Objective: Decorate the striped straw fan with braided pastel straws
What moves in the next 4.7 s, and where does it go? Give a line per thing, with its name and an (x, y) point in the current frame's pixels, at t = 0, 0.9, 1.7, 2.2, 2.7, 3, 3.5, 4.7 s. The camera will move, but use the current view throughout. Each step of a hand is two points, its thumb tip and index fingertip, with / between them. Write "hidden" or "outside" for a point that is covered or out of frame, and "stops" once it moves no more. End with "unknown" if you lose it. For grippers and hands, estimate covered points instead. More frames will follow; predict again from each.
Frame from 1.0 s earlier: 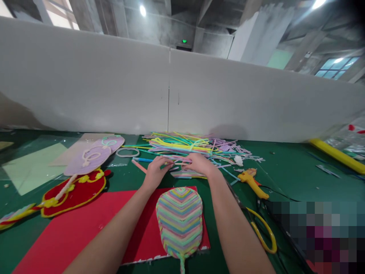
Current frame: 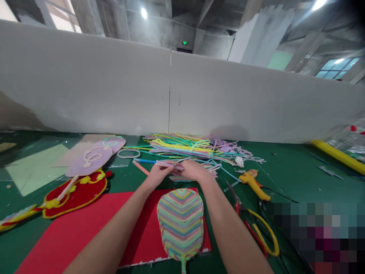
bunch of pastel pink and lilac straws: hidden hidden hidden hidden (175, 161) (174, 159) (193, 124) (181, 178)
left hand: (175, 166)/(177, 164) (169, 161)/(169, 161) (155, 165)/(162, 158) (169, 166)/(169, 166) (168, 167)/(170, 167) (166, 162)/(168, 161) (182, 180)/(186, 183) (164, 157)/(174, 163)
right hand: (179, 174)/(179, 174) (188, 158)/(188, 162) (211, 148)/(206, 152) (183, 164)/(182, 169) (183, 162)/(183, 166) (181, 161)/(178, 165) (204, 137)/(199, 133) (190, 180)/(189, 187)

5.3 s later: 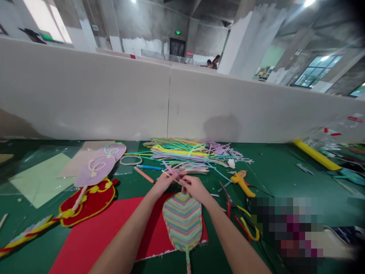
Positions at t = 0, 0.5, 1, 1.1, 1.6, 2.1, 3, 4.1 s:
bunch of pastel pink and lilac straws: (179, 178) (181, 181) (183, 182) (181, 183) (183, 185) (185, 203) (185, 206) (186, 203)
pale mint straw: hidden hidden (190, 135) (190, 133) (202, 161) (177, 193) stops
left hand: (178, 173)/(182, 171) (174, 167)/(178, 167) (173, 167)/(177, 168) (172, 167)/(177, 167) (171, 169)/(177, 165) (172, 190)/(173, 179) (153, 190)/(157, 181) (156, 188)/(159, 182)
right hand: (182, 181)/(180, 185) (202, 131)/(202, 132) (203, 129)/(202, 130) (207, 129)/(206, 130) (226, 173)/(229, 172) (221, 201)/(221, 199) (199, 212)/(192, 207) (205, 208)/(194, 199)

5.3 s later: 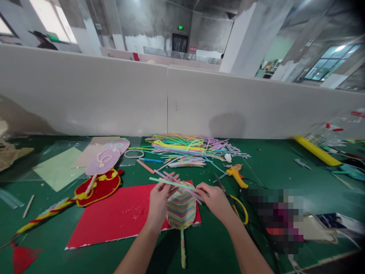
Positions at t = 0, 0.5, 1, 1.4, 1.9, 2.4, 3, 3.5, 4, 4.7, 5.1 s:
pale mint straw: (177, 185) (179, 186) (176, 182) (184, 189) (191, 191) stops
light blue straw: hidden hidden hidden hidden hidden hidden (193, 151) (188, 173) (171, 200) (178, 203) (183, 198)
left hand: (172, 180)/(174, 176) (171, 179)/(172, 177) (165, 180)/(163, 177) (159, 191)/(154, 179) (186, 206)/(183, 188) (185, 205)/(183, 187) (185, 204)/(183, 187) (179, 196)/(178, 183) (165, 196)/(170, 195) (173, 201)/(174, 201) (159, 194)/(159, 194)
right hand: (197, 189)/(196, 193) (196, 191)/(195, 194) (189, 187)/(188, 192) (190, 190)/(190, 194) (197, 170)/(195, 172) (195, 158)/(193, 157) (207, 150)/(205, 150) (211, 173)/(207, 171) (195, 207)/(192, 205) (199, 205)/(196, 209) (206, 200)/(203, 203)

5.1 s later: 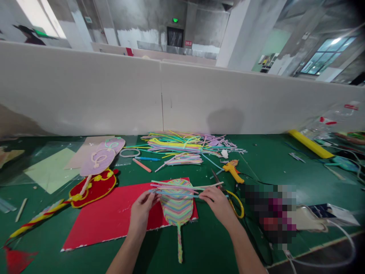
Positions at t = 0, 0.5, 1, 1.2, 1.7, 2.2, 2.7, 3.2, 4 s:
light blue straw: (180, 196) (180, 193) (185, 193) (187, 194) (184, 194) stops
teal straw: hidden hidden hidden hidden hidden hidden hidden (239, 131) (195, 190)
left hand: (155, 193)/(155, 192) (152, 194)/(153, 194) (182, 209)/(181, 189) (187, 210)/(186, 191) (185, 211)/(186, 192) (185, 210)/(186, 192) (184, 209)/(185, 192) (183, 208)/(187, 193) (167, 209)/(167, 205)
right hand: (202, 196)/(199, 200) (203, 194)/(197, 194) (202, 193)/(197, 192) (204, 182)/(202, 183) (214, 148)/(213, 148) (218, 148)/(215, 149) (224, 144)/(222, 144) (242, 134)/(240, 133) (196, 194)/(195, 192)

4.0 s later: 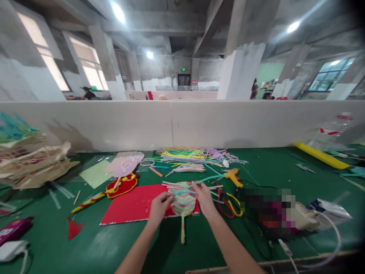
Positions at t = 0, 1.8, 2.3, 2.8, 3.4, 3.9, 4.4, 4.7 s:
teal straw: (195, 183) (194, 190) (189, 192) stops
left hand: (173, 196)/(174, 196) (166, 195)/(168, 195) (164, 186)/(166, 186) (168, 182)/(171, 182) (169, 182)/(170, 184) (170, 186)/(170, 188) (167, 189)/(168, 189) (170, 196)/(169, 193)
right hand: (194, 183)/(195, 185) (204, 187)/(206, 190) (195, 183)/(196, 184) (190, 188)/(190, 188) (191, 187)/(192, 188) (194, 185)/(193, 185) (194, 188)/(192, 188) (193, 188)/(191, 187)

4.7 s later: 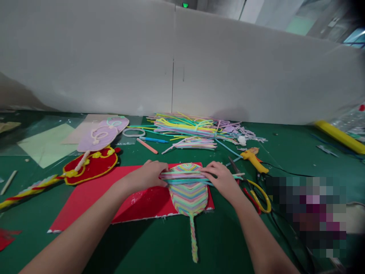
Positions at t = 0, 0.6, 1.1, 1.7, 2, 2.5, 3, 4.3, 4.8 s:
bunch of pastel pink and lilac straws: (187, 175) (188, 173) (187, 173) (181, 134) (180, 141) (178, 146) stops
pale mint straw: (190, 175) (191, 173) (190, 172) (184, 131) (183, 138) stops
light blue straw: (190, 181) (191, 177) (190, 176) (182, 141) (183, 153) stops
teal straw: (196, 180) (197, 175) (197, 174) (202, 143) (207, 164) (207, 163) (203, 170) (188, 184) (187, 184)
pastel striped straw fan: (188, 189) (188, 189) (188, 189) (188, 189) (188, 189) (188, 189) (182, 195) (181, 197) (181, 197)
left hand: (167, 184)/(166, 178) (167, 173)/(165, 180) (170, 176)/(168, 183) (163, 154)/(160, 160) (162, 158)/(161, 153) (176, 175)/(170, 172) (166, 179)/(169, 173) (182, 183)/(180, 180) (183, 185)/(181, 180)
right hand: (204, 172)/(199, 171) (198, 180)/(195, 171) (202, 175)/(200, 175) (223, 162)/(219, 159) (211, 166)/(207, 165) (212, 164)/(209, 164) (207, 170)/(203, 170) (190, 186)/(189, 186) (189, 183)/(189, 183)

